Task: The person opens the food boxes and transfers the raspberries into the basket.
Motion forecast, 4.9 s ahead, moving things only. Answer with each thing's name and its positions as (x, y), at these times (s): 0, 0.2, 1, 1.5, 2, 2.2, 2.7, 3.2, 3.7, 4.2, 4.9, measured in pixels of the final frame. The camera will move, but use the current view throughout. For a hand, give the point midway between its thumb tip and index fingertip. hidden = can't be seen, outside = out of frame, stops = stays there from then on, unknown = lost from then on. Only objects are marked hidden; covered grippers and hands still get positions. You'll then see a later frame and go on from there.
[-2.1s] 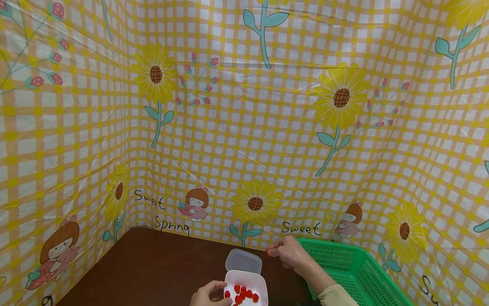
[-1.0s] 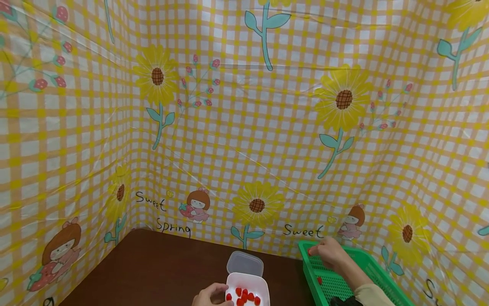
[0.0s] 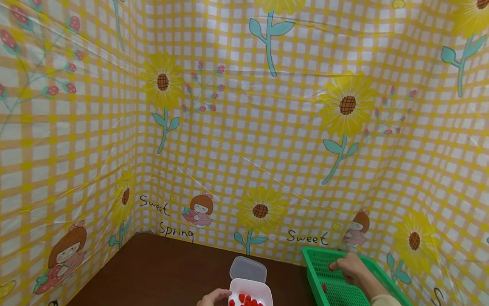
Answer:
red raspberry: (331, 269) (333, 273) (338, 300) stops
right hand: (347, 264) (350, 267) (354, 281) (341, 271) (316, 260) (306, 262) (289, 270) (272, 284) (261, 289) (251, 295) (247, 302)

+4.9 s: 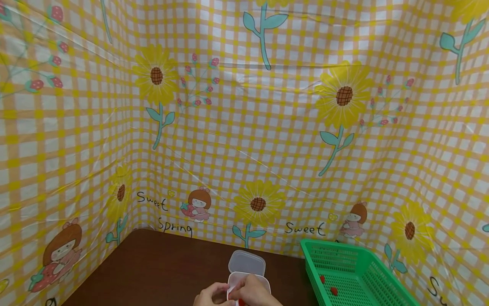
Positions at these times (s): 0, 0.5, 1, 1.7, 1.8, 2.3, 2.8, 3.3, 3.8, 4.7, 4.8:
red raspberry: (230, 296) (230, 296) (230, 297) (229, 298) (229, 297) (230, 297) (234, 290) (244, 279) (256, 264) (282, 248) (286, 247)
right hand: (245, 295) (246, 291) (246, 296) (246, 298) (246, 298) (247, 297) (249, 290) (259, 278) (270, 265) (296, 248) (299, 246)

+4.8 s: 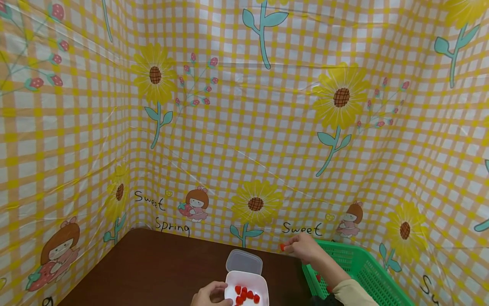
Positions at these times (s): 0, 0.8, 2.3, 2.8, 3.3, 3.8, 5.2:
red raspberry: (283, 247) (305, 247) (334, 262) (343, 272) (337, 277) (331, 282) (331, 282)
right hand: (296, 245) (318, 244) (352, 262) (358, 271) unknown

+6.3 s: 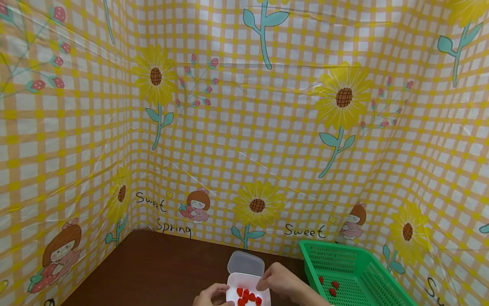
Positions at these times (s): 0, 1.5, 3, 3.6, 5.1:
right hand: (271, 285) (249, 301) (247, 300) (246, 299) (258, 278)

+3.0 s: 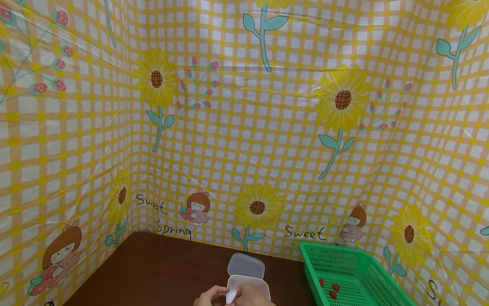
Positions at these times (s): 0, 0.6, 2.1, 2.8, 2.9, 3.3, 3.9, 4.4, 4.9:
red raspberry: hidden hidden (244, 280) (265, 262) (267, 261) (275, 256) (295, 251) (316, 258) (328, 267)
right hand: (247, 303) (246, 301) (258, 280) (277, 260) (279, 259) (288, 255) (308, 250) (329, 256) (340, 265)

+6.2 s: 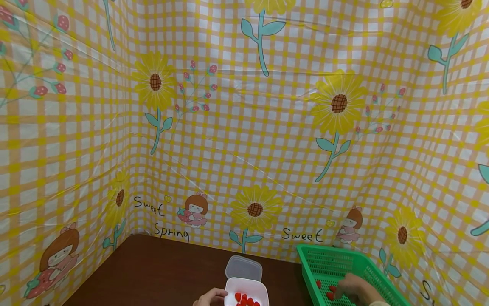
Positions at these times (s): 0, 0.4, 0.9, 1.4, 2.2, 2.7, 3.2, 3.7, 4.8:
right hand: (352, 289) (350, 288) (335, 270) (313, 261) (281, 272) (270, 280) (263, 292) (263, 302) outside

